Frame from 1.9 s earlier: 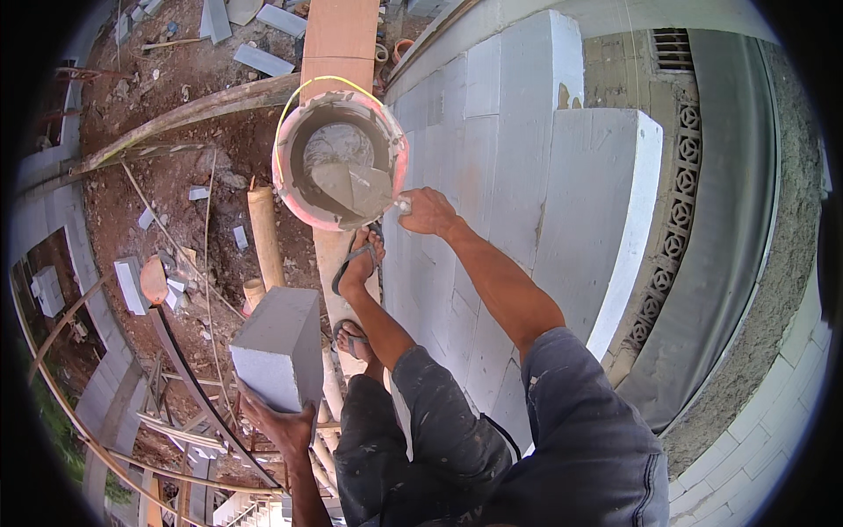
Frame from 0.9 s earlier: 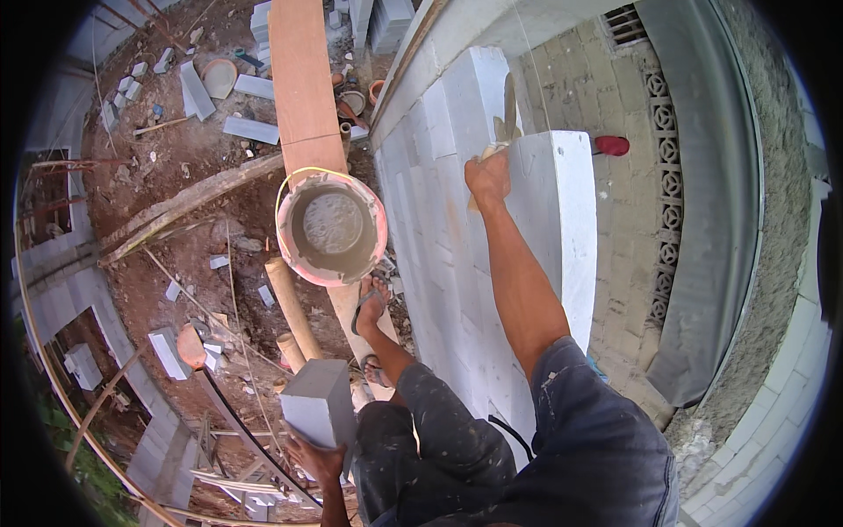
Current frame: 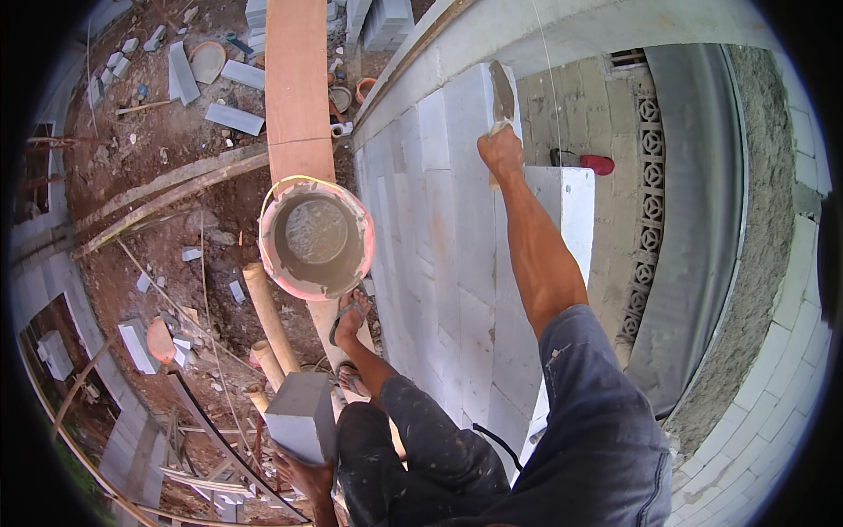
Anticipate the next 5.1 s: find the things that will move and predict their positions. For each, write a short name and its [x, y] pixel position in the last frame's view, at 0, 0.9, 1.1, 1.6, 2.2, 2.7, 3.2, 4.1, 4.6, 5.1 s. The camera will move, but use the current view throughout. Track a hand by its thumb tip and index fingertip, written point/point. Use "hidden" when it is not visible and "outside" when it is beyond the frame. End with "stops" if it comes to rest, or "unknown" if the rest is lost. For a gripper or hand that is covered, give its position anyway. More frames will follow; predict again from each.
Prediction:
mortar trowel with wooden handle: [501, 116] [468, 182] [385, 244] [323, 225] [352, 258] [390, 286] [516, 119] [502, 150] [509, 147] [416, 255]
light grey concrete block: [302, 415] [318, 421] [323, 421] [319, 432] [316, 432] [320, 430] [317, 421] [319, 421] [320, 421] [326, 426]
left hand: [327, 461]/[268, 444] [340, 462]/[288, 446] [343, 463]/[293, 448] [344, 472]/[295, 468] [341, 471]/[290, 464] [338, 470]/[290, 454] [332, 465]/[284, 444] [335, 465]/[287, 444] [338, 463]/[289, 443] [344, 463]/[300, 447]
right hand: [486, 140]/[500, 137] [450, 209]/[451, 217] [393, 275]/[402, 266] [340, 250]/[340, 241] [384, 271]/[381, 260] [414, 317]/[411, 316] [487, 145]/[497, 144] [465, 154]/[469, 159] [477, 153]/[479, 159] [400, 289]/[406, 285]

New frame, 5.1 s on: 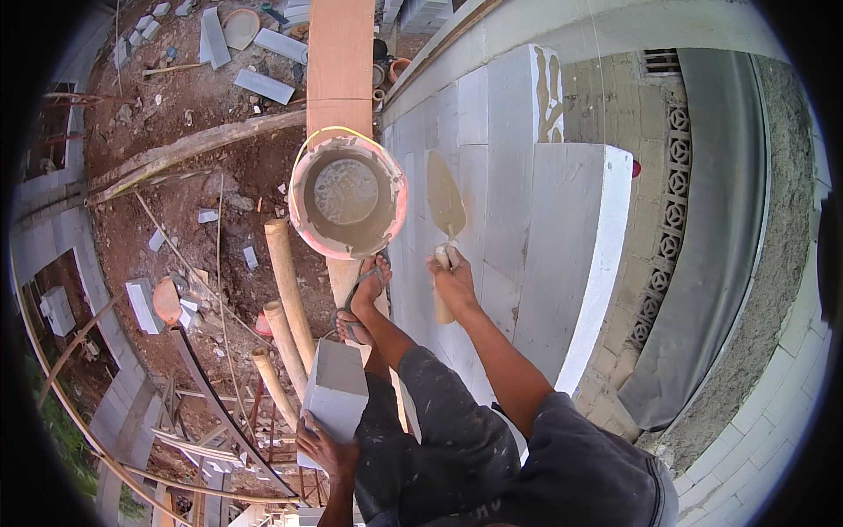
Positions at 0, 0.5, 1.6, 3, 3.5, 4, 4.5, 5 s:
mortar trowel with wooden handle: [449, 221] [349, 206] [545, 131] [490, 170] [363, 178] [364, 220] [372, 236] [403, 283]
light grey concrete block: [335, 393] [330, 402] [327, 384] [328, 381] [324, 386] [327, 380] [292, 330] [308, 293]
left hand: [348, 434]/[304, 412] [350, 444]/[303, 427] [339, 430]/[291, 401] [341, 422]/[295, 401] [336, 429]/[294, 404] [339, 422]/[288, 395] [309, 381]/[251, 350] [317, 343]/[265, 301]
right hand: [430, 254]/[436, 251] [368, 227]/[371, 218] [513, 137]/[518, 141] [472, 204]/[478, 198] [376, 203]/[378, 199] [385, 232]/[387, 221] [405, 266]/[402, 253] [427, 319]/[426, 298]

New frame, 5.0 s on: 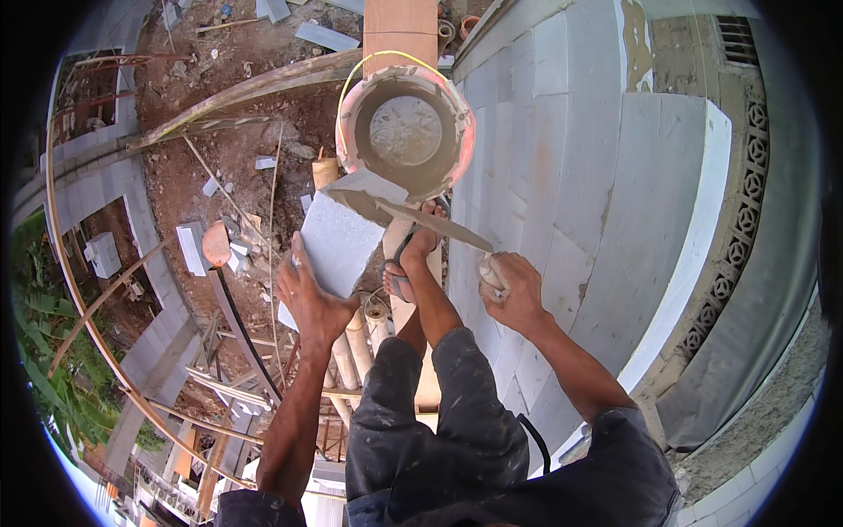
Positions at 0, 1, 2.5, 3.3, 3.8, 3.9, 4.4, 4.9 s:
mortar trowel with wooden handle: [461, 235] [430, 171] [434, 162] [404, 250] [438, 121] [414, 135] [427, 164] [417, 223]
light grey concrete block: [345, 233] [328, 231] [320, 228] [330, 217] [334, 228] [328, 240] [318, 242] [333, 225]
left hand: [349, 293]/[293, 236] [332, 290]/[274, 238] [335, 266]/[257, 233] [291, 230]/[306, 232] [291, 249]/[303, 246] [288, 259]/[302, 258] [278, 264]/[296, 262] [289, 247]/[311, 248]
right hand: [483, 282]/[485, 256] [459, 214]/[460, 196] [461, 196]/[462, 185] [414, 294]/[422, 270] [438, 158]/[444, 151] [429, 161]/[432, 157] [453, 192]/[455, 180] [431, 277]/[440, 251]

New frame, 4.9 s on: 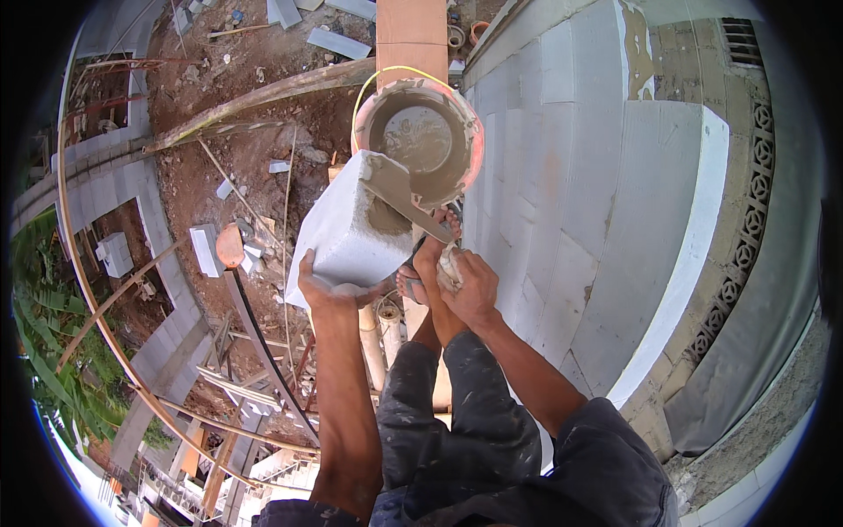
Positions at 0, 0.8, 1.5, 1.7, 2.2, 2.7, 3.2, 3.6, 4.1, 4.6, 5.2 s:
mortar trowel with wooden handle: [429, 225] [421, 155] [439, 268] [476, 200] [424, 154] hidden hidden hidden hidden [434, 155] [434, 155]
light grey concrete block: [352, 227] [360, 234] [349, 222] [347, 213] [345, 208] [402, 186] [433, 222] [449, 233] [482, 241] [693, 230] hidden
left hand: [310, 247]/[330, 248] [319, 251]/[334, 248] [313, 236]/[333, 231] [311, 225]/[325, 225] [352, 219]/[291, 228] [421, 202]/[381, 188] [464, 231]/[434, 214] [383, 227]/[377, 218] [403, 214]/[418, 222] [516, 160]/[504, 172] unknown
right hand: [443, 275]/[451, 251] [432, 177]/[438, 171] [458, 303]/[468, 284] [466, 248]/[479, 235] [419, 170]/[424, 155] [361, 171]/[470, 157] [423, 204]/[518, 192] [447, 248]/[549, 199] [439, 315]/[589, 183] [705, 291]/[774, 189] unknown

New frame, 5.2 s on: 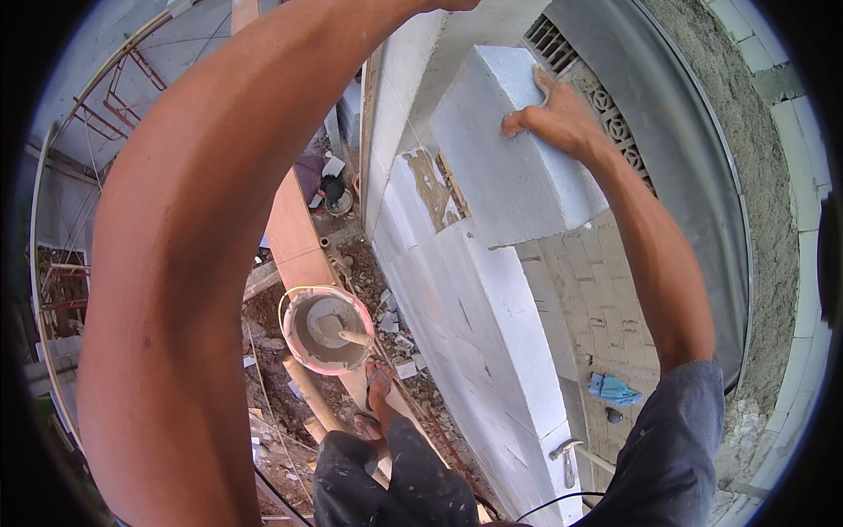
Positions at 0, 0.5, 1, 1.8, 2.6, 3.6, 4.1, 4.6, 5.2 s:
light grey concrete block: [514, 148] [499, 136] [482, 134] [477, 138] [480, 131] [465, 152] [463, 158] [454, 154] [448, 168]
right hand: [518, 133]/[543, 79] [488, 117]/[513, 79] [479, 122]/[509, 76] [476, 131]/[503, 85] [483, 123]/[512, 78] [463, 144]/[493, 101] [461, 155]/[488, 110] [451, 156]/[477, 107] [443, 164]/[466, 119]

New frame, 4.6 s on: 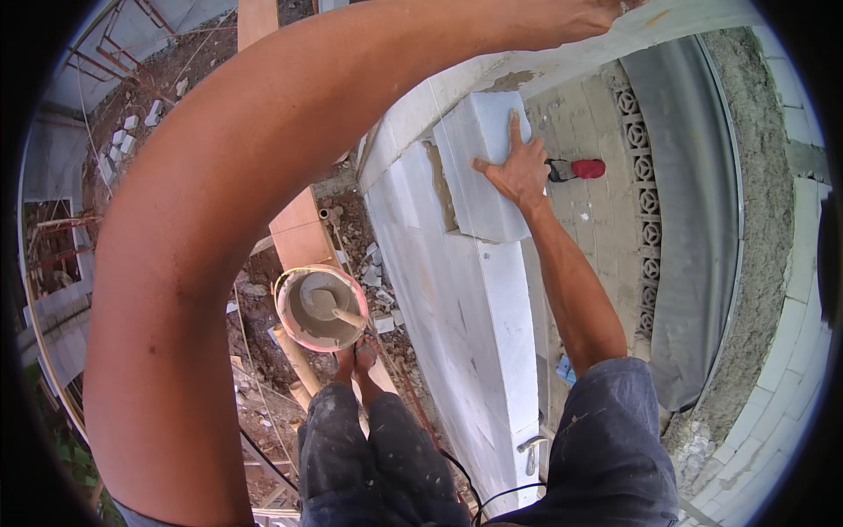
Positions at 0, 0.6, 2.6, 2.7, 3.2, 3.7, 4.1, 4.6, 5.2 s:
light grey concrete block: [485, 166] [474, 177] [456, 181] [468, 181] [462, 180] [462, 181] [465, 176] [463, 181] [472, 188]
left hand: [592, 24]/[626, 6] [613, 40]/[653, 7] [489, 74]/[486, 24] [443, 145]/[433, 108] [434, 239]/[414, 224] [397, 158]/[393, 155] [405, 130]/[413, 132] [363, 162]/[364, 164] [425, 170]/[420, 154]
right hand: [481, 169]/[519, 119] [469, 173]/[502, 126] [458, 175]/[488, 133] [459, 175]/[489, 133] [445, 165]/[490, 126] [460, 152]/[484, 130] [474, 147]/[484, 128] [453, 156]/[491, 124] [469, 148]/[483, 125]

